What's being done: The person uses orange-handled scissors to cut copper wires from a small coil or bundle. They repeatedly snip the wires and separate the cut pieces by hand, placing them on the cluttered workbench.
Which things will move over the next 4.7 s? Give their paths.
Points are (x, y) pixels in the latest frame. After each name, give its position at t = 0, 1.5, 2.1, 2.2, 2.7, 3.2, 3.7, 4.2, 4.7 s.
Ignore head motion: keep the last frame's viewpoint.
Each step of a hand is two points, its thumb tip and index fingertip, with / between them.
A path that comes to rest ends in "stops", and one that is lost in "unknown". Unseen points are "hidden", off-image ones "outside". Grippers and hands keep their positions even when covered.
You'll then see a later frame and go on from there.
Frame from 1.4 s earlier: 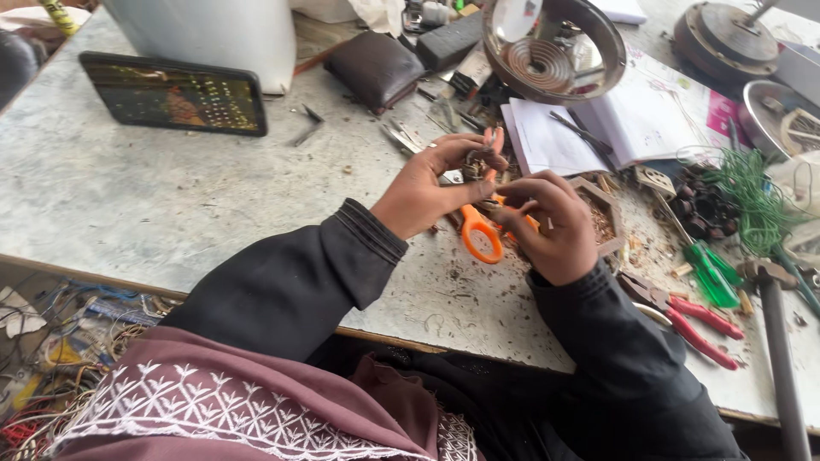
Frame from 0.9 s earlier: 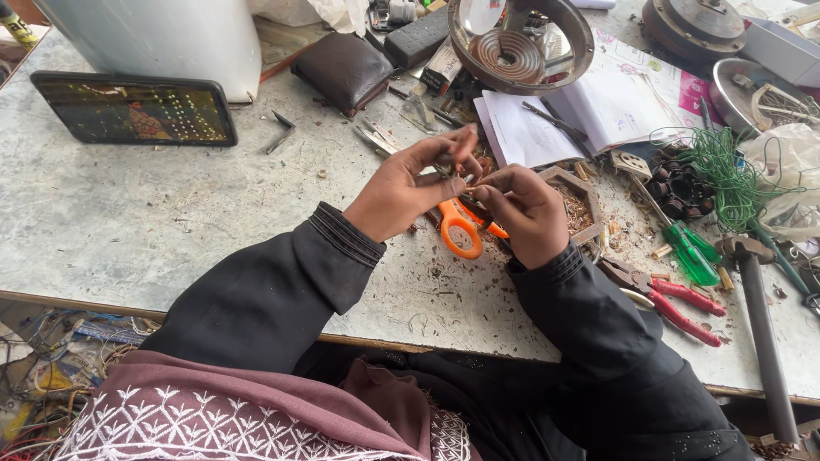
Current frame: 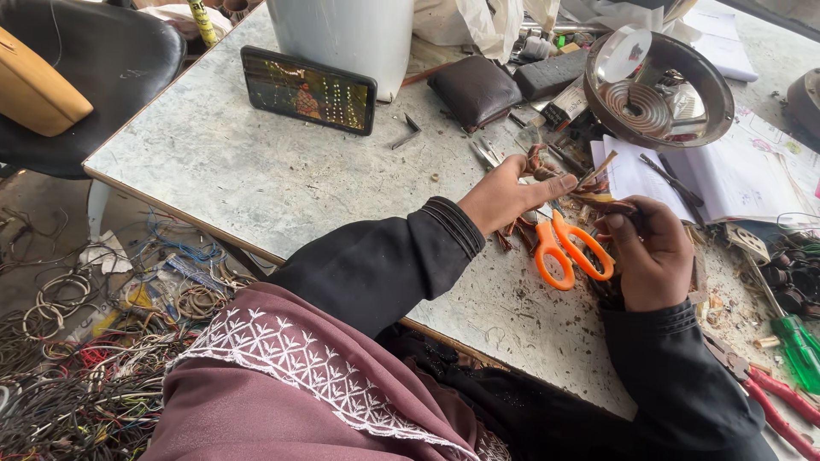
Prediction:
copper winding bundle tied with string: (536, 173) (554, 175) (562, 190) (569, 204) (566, 178) (459, 52) (459, 43) (466, 64) (471, 70)
thick U-shaped copper wire piece: (605, 202) (646, 185) (701, 189) (739, 194) (627, 192) (532, 190) (450, 188) (490, 228) (490, 228)
small bent copper wire piece: hidden hidden hidden hidden hidden hidden hidden (503, 238) (474, 239)
left hand: (568, 187)/(540, 173) (555, 176)/(557, 147) (545, 202)/(550, 154) (549, 219)/(550, 155) (566, 191)/(561, 175) (455, 52)/(464, 42) (455, 52)/(461, 41) (474, 63)/(481, 50) (481, 76)/(485, 68)
right hand: (621, 220)/(627, 202) (663, 208)/(665, 195) (701, 202)/(692, 189) (737, 206)/(727, 190) outside outside (461, 211)/(455, 189) (506, 229)/(495, 215) (476, 236)/(468, 205)

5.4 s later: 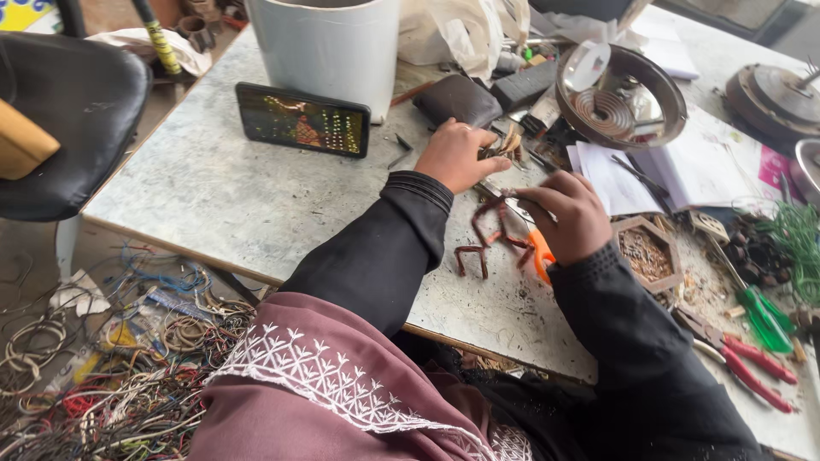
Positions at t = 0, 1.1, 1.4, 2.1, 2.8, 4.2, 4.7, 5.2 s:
copper winding bundle tied with string: (502, 141) (514, 150) (514, 150) (514, 150) (500, 147) (544, 219) (533, 200) (550, 208)
small bent copper wire piece: (471, 256) (471, 256) (471, 256) (491, 262) (502, 259) stops
dark twisted copper wire piece: (510, 220) (518, 214) (505, 202) (457, 219) (460, 215) hidden hidden hidden
left hand: (510, 163)/(495, 137) (531, 197)/(539, 184) (517, 189)/(524, 175) (490, 177)/(480, 150) (485, 153)/(490, 133) (541, 215)/(547, 207) (530, 182)/(547, 181) (547, 187)/(554, 187)
right hand: (523, 202)/(520, 191) (559, 197)/(561, 186) (578, 187)/(574, 184) (498, 243)/(497, 206) (577, 199)/(577, 184) (570, 200)/(572, 190) (591, 189)/(597, 161) (571, 191)/(578, 183)

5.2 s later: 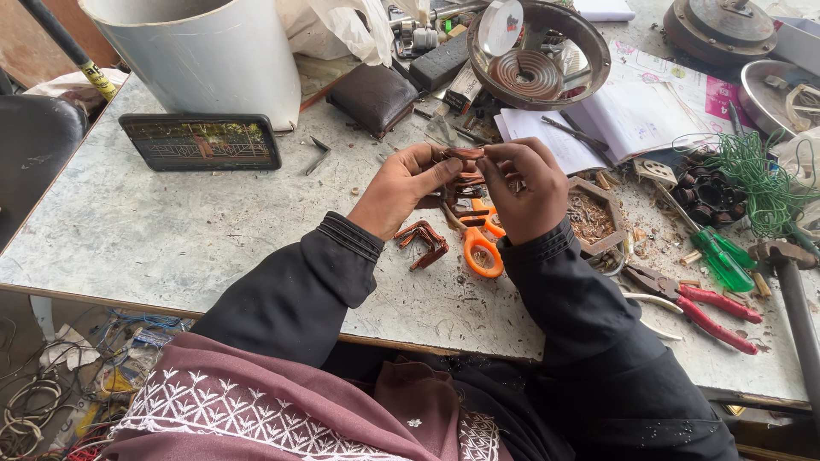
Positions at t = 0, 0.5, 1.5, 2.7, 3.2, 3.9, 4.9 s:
copper winding bundle tied with string: (459, 183) (452, 183) (457, 182) (435, 182) (453, 192) (464, 178) (445, 187)
left hand: (452, 162)/(466, 160) (447, 153)/(465, 155) (449, 160)/(459, 149) (435, 145)/(450, 151) (451, 164)/(463, 163) (454, 153)/(465, 149) (442, 148)/(447, 160)
right hand: (483, 161)/(488, 151) (478, 166)/(488, 166) (482, 166)/(494, 160) (480, 168)/(490, 155) (484, 166)/(475, 160) (480, 165)/(489, 158) (461, 178)/(472, 177)

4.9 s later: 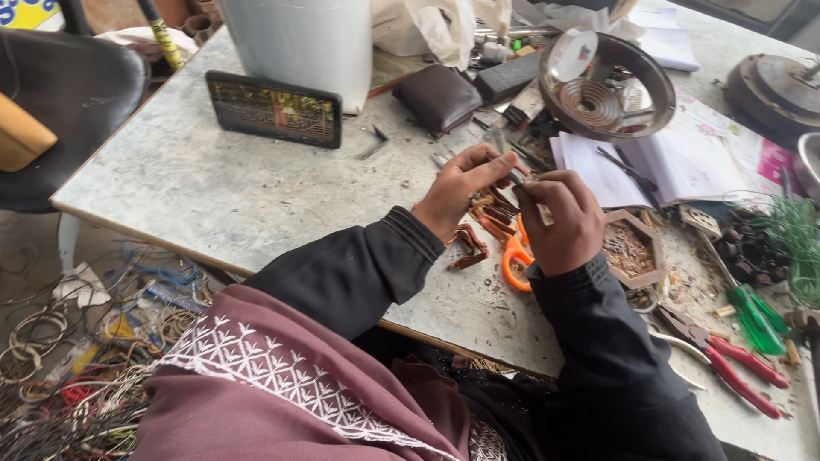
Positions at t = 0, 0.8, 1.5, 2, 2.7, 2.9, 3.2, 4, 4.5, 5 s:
copper winding bundle tied with string: (500, 195) (511, 196) (503, 203) (482, 169) (542, 170) (537, 172) (536, 174) (518, 155) (528, 165) (518, 153)
left hand: (505, 157)/(506, 169) (511, 160)/(520, 170) (512, 168)/(518, 176) (484, 130)/(488, 144) (525, 193)/(504, 98) (525, 189)/(505, 85) (515, 164)/(484, 75) (503, 149)/(514, 159) (511, 168)/(523, 168) (507, 159)/(511, 157)
right hand: (519, 189)/(531, 189) (545, 180)/(548, 179) (535, 192)/(542, 187) (532, 188)/(542, 164) (584, 169)/(571, 163) (580, 171)/(565, 166) (578, 171)/(562, 165) (551, 179)/(548, 167) (564, 171)/(546, 168) (524, 187)/(530, 176)

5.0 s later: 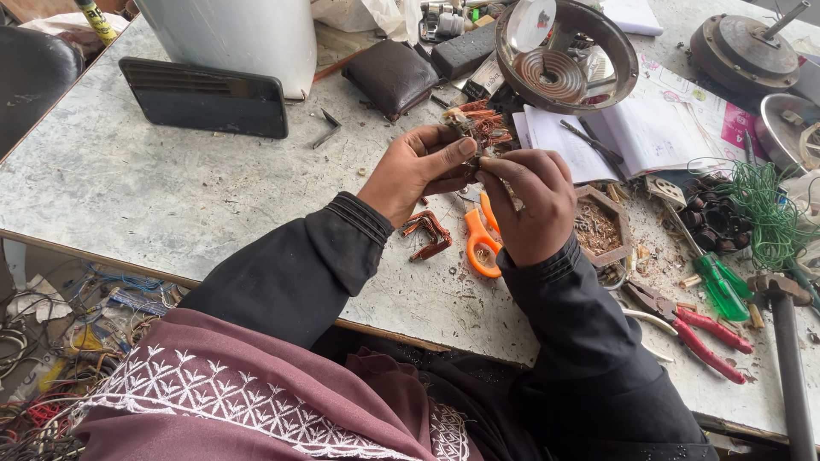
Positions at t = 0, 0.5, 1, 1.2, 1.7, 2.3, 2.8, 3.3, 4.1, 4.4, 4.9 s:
copper winding bundle tied with string: (474, 134) (476, 134) (476, 135) (499, 139) (498, 157) (471, 157) (480, 160) (489, 169) (481, 169) (476, 185) (473, 187)
left hand: (464, 142)/(469, 138) (472, 156)/(477, 135) (479, 165)/(479, 138) (482, 170)/(466, 142) (477, 167)/(488, 139) (473, 165)/(476, 133) (475, 171)/(481, 140) (480, 179)/(489, 152) (465, 165)/(482, 145) (469, 175)/(485, 162) (469, 172)/(492, 158)
right hand: (483, 172)/(488, 160) (491, 168)/(499, 155) (481, 180)/(501, 155) (523, 159)/(530, 143) (547, 150)/(520, 142) (494, 167)/(488, 134) (496, 165)/(492, 149) (501, 172)/(494, 155) (516, 156)/(518, 135) (502, 165)/(499, 151) (511, 168)/(510, 159)

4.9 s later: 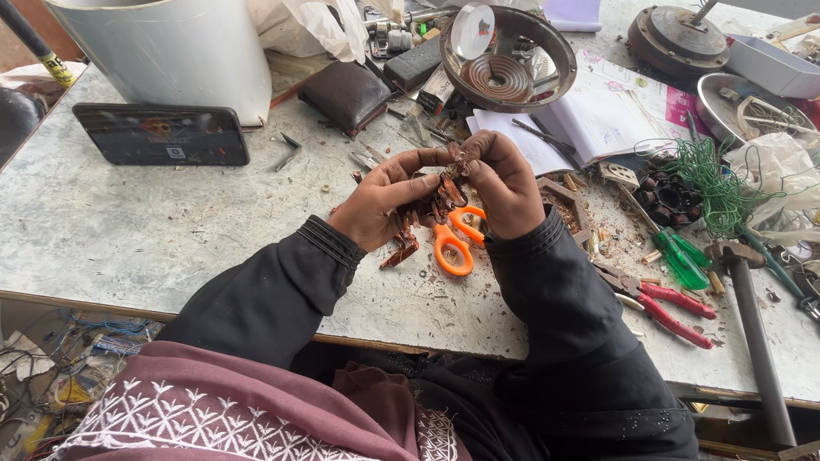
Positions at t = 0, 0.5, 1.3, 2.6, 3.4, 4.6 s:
copper winding bundle tied with string: (436, 190) (433, 185) (446, 199) (432, 173) (458, 185) (448, 144)
left hand: (430, 176)/(451, 161) (425, 171)/(447, 150) (448, 206)/(458, 183) (436, 180)/(434, 144) (450, 193)/(463, 161) (449, 144)/(455, 126)
right hand: (470, 168)/(468, 160) (478, 161)/(474, 153) (475, 165)/(468, 159) (464, 171)/(452, 157) (480, 178)/(476, 177) (471, 154)/(464, 130)

